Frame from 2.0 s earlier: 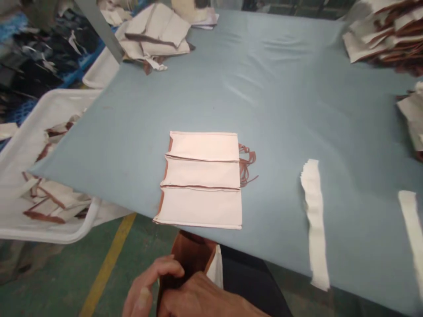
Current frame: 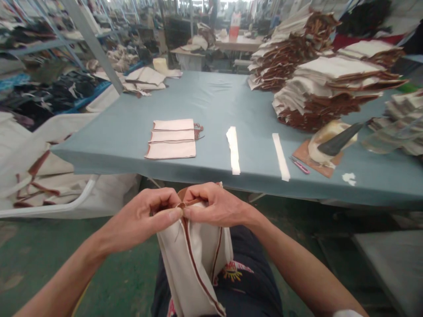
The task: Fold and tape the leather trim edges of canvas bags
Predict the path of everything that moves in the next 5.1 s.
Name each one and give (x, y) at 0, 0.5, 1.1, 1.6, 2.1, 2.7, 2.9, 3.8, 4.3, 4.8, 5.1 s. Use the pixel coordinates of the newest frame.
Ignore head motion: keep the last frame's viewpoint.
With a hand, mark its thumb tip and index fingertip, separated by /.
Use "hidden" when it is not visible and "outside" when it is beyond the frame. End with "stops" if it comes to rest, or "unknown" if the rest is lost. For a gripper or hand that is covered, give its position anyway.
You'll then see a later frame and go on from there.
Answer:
canvas bag with brown leather trim: (195, 254) (186, 233) (184, 222) (190, 220) (176, 223) (165, 235) (165, 238) (166, 236) (188, 247) (190, 239) (191, 233)
left hand: (182, 210)/(172, 222) (173, 197)/(174, 204) (168, 206)/(182, 203) (173, 207)/(186, 196) (176, 199)/(172, 216) (173, 207)/(161, 226) (170, 213)/(162, 231) (128, 216)/(124, 229) (164, 210)/(171, 216) (173, 203)/(175, 214) (174, 201)/(171, 214)
right hand: (183, 215)/(193, 214) (181, 201)/(186, 203) (180, 200)/(185, 202) (185, 197)/(191, 199) (189, 201)/(185, 205) (180, 215)/(185, 218) (177, 217)/(182, 219) (178, 208)/(184, 214) (177, 214)/(186, 212) (183, 205)/(188, 203) (182, 205)/(185, 201)

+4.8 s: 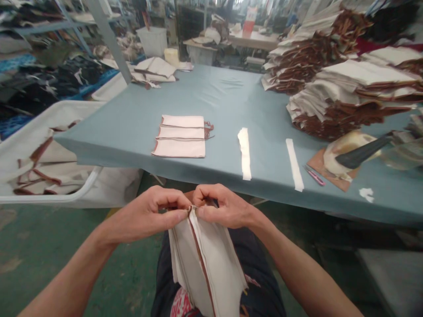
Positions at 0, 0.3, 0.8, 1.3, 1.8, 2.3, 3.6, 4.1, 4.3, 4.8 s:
canvas bag with brown leather trim: (205, 255) (206, 248) (203, 243) (195, 250) (190, 252) (194, 249) (182, 239) (204, 219) (211, 213) (225, 201)
left hand: (187, 212)/(187, 224) (187, 209)/(183, 223) (183, 206)/(182, 221) (178, 209)/(171, 225) (170, 211)/(167, 225) (175, 212)/(174, 222) (179, 223)/(186, 228) unknown
right hand: (197, 214)/(202, 212) (196, 214)/(199, 210) (198, 206)/(196, 208) (185, 211)/(189, 216) (180, 213)/(184, 219) (185, 210)/(186, 212) (205, 233)/(190, 229) (255, 192)/(251, 187) (254, 187)/(253, 179) (245, 177)/(242, 171)

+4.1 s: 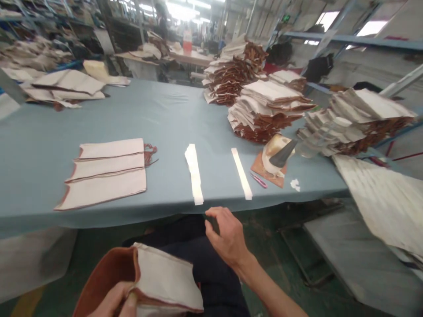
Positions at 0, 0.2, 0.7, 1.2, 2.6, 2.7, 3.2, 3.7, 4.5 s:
canvas bag with brown leather trim: (140, 299) (153, 280) (175, 247) (180, 251) (179, 249) (182, 243) (177, 228) (162, 225) (178, 242)
white tape strip: (194, 173) (194, 173) (194, 173) (194, 172) (199, 164) (197, 159) (191, 152) (188, 135) (169, 136)
right hand: (207, 224)/(201, 219) (207, 213)/(204, 206) (199, 202)/(194, 196) (201, 196)/(200, 201) (201, 154)/(203, 153) (200, 143)/(203, 142) (184, 128)/(188, 130) (188, 106)/(187, 111) (152, 104)/(159, 117)

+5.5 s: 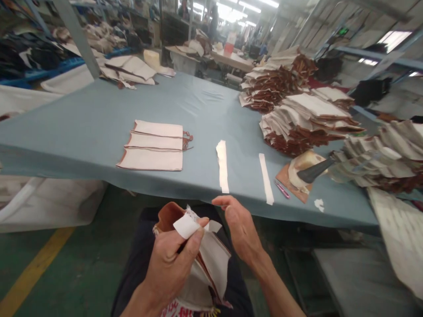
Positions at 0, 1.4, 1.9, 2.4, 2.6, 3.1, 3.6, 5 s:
canvas bag with brown leather trim: (197, 260) (180, 263) (184, 241) (167, 248) (165, 250) (169, 245) (173, 237) (159, 290)
white tape strip: (190, 225) (189, 235) (198, 241) (186, 247) (184, 247) (185, 246) (189, 245) (172, 284)
left hand: (201, 230)/(212, 227) (167, 261)/(172, 275) (181, 239)/(164, 270) (172, 246)/(160, 274) (170, 247)/(155, 276) (178, 248)/(175, 262) (180, 246)/(186, 249) (146, 261)/(158, 264)
right hand: (218, 209)/(211, 207) (186, 238)/(191, 245) (189, 242)/(193, 249) (177, 246)/(186, 251) (174, 247)/(184, 252) (176, 243)/(186, 247) (183, 239)/(188, 245) (160, 251)/(171, 248)

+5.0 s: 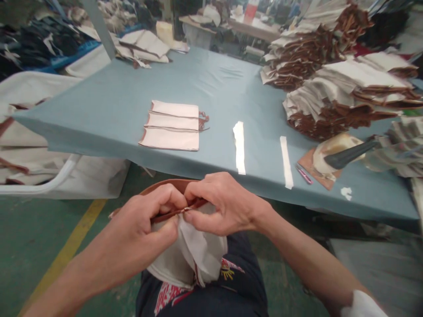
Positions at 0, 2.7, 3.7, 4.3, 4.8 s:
canvas bag with brown leather trim: (185, 242) (187, 246) (207, 241) (209, 231) (162, 213)
white tape strip: (196, 240) hidden hidden (176, 222) (192, 196)
right hand: (184, 213)/(193, 212) (208, 215)/(215, 216) (201, 199)/(208, 202) (213, 177)/(220, 182) (186, 210)/(199, 206)

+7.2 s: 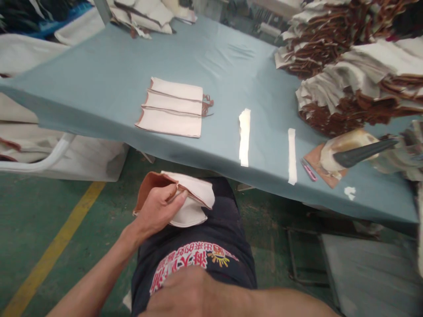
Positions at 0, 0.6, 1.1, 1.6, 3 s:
canvas bag with brown leather trim: (178, 198) (185, 222) (194, 217) (200, 200) (210, 228)
white tape strip: hidden (181, 163) (191, 171) (245, 188) (203, 155)
left hand: (184, 192)/(177, 205) (184, 212)/(176, 228) (189, 199)/(176, 226) (237, 217)/(232, 232) (190, 237)/(182, 261)
right hand: outside (176, 172)/(184, 185) (181, 177)/(186, 185) (240, 189)/(241, 195) (207, 153)/(200, 169)

